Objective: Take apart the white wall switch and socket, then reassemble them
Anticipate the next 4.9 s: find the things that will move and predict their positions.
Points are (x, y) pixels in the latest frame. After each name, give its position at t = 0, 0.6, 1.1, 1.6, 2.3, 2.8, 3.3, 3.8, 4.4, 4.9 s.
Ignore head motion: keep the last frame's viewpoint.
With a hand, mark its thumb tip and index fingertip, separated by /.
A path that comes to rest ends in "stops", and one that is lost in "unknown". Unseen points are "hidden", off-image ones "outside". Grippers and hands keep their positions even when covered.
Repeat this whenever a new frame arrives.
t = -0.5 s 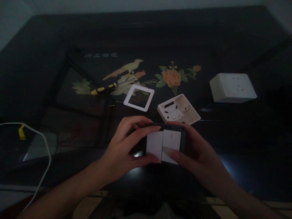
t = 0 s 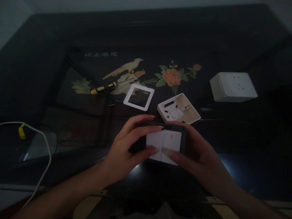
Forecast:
double rocker switch module: (165, 145) (163, 146) (161, 147) (161, 144) (162, 146) (161, 144) (159, 154) (90, 95) (82, 89) (93, 95)
left hand: (155, 146)/(161, 129) (157, 148)/(158, 135) (157, 152)/(154, 121) (160, 149)/(156, 121) (159, 148)/(154, 132) (161, 162)/(159, 124) (161, 158)/(164, 123) (103, 101)/(89, 78) (93, 92)/(85, 80) (103, 100)/(100, 86)
right hand: (167, 154)/(169, 127) (164, 157)/(168, 129) (164, 160)/(168, 132) (165, 157)/(169, 130) (165, 153)/(167, 130) (169, 148)/(167, 128) (163, 150)/(160, 131) (188, 127)/(181, 117) (182, 126)/(178, 125) (182, 125)/(178, 128)

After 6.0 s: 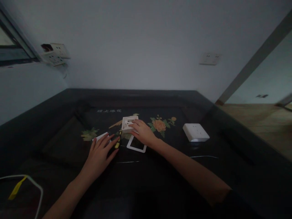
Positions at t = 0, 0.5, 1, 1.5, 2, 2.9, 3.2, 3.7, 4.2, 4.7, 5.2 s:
white wall socket with box: (196, 133) (193, 132) (186, 141) (171, 151) (165, 161) (164, 162) (162, 167) (160, 169) (160, 171) (159, 171) (160, 174)
yellow and black screwdriver: (118, 142) (118, 142) (124, 133) (140, 139) (181, 160) (203, 152) (202, 150) (200, 160) (199, 163) (200, 163) (198, 167)
left hand: (115, 148)/(118, 139) (114, 145)/(115, 137) (123, 134)/(123, 124) (134, 133)/(131, 117) (181, 160)/(180, 151) (162, 195)/(171, 157) (164, 194)/(169, 154) (168, 203)/(160, 149) (169, 202)/(161, 150) (168, 204)/(160, 150) (169, 202)/(163, 154)
right hand: (130, 133)/(130, 126) (196, 143)/(193, 126) (188, 152)/(182, 133) (175, 163)/(167, 141) (176, 173)/(172, 151) (193, 157)/(187, 146) (196, 155)/(187, 143) (197, 164)/(192, 159) (197, 167)/(191, 161) (196, 167)/(191, 161) (202, 173)/(193, 168)

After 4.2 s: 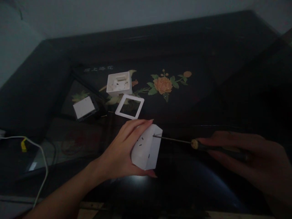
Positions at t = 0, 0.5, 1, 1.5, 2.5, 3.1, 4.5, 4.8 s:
white wall socket with box: (147, 147) (147, 147) (147, 150) (146, 153) (145, 151) (143, 153) (139, 137) (135, 138)
yellow and black screwdriver: (214, 149) (215, 149) (210, 153) (203, 151) (197, 151) (184, 135) (164, 145) (174, 151)
left hand: (155, 176)/(153, 121) (154, 178)/(152, 121) (156, 175)/(155, 126) (155, 182)/(152, 125) (155, 184)/(154, 130) (145, 186)/(153, 121) (127, 153)/(121, 109) (137, 144)/(122, 110)
right hand: (206, 150)/(199, 143) (205, 149)/(199, 142) (212, 158)/(198, 151) (195, 151)/(186, 146) (188, 149)/(179, 147) (186, 128)/(175, 132) (138, 160)/(149, 143) (163, 153)/(161, 145)

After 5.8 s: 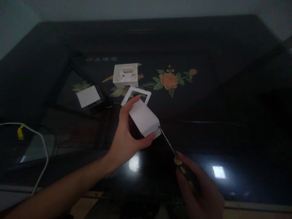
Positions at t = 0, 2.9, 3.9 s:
white wall socket with box: (145, 119) hidden (153, 128)
yellow and black screwdriver: (185, 172) (191, 177) (183, 165)
right hand: (179, 171)/(177, 156) (186, 177)/(178, 155) (178, 165)/(173, 145)

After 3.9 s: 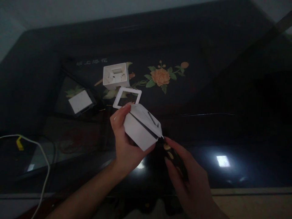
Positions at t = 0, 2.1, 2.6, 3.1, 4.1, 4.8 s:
white wall socket with box: (142, 127) (127, 116) (123, 115) (120, 117) (127, 112) (119, 114)
yellow and black screwdriver: (174, 159) hidden hidden (175, 166) (161, 152) (159, 156)
left hand: (159, 137)/(132, 104) (141, 124)/(113, 98) (143, 127)/(94, 97) (143, 125)/(99, 101) (146, 122)/(116, 106) (140, 121)/(94, 102)

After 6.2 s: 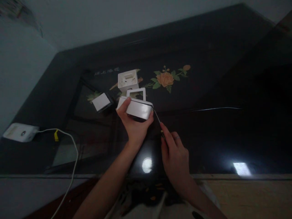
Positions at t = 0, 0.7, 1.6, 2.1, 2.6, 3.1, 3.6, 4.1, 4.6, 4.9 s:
white wall socket with box: (137, 108) hidden (132, 106) (132, 108) (131, 108) (127, 107) (126, 107) (122, 109) (130, 108) (140, 115)
right hand: (165, 138)/(160, 125) (160, 140)/(159, 122) (161, 140)/(156, 123) (162, 140)/(156, 124) (162, 141)/(155, 124) (162, 141)/(155, 125) (162, 142)/(154, 125) (162, 142)/(154, 126) (162, 143)/(159, 122) (162, 142)/(161, 123)

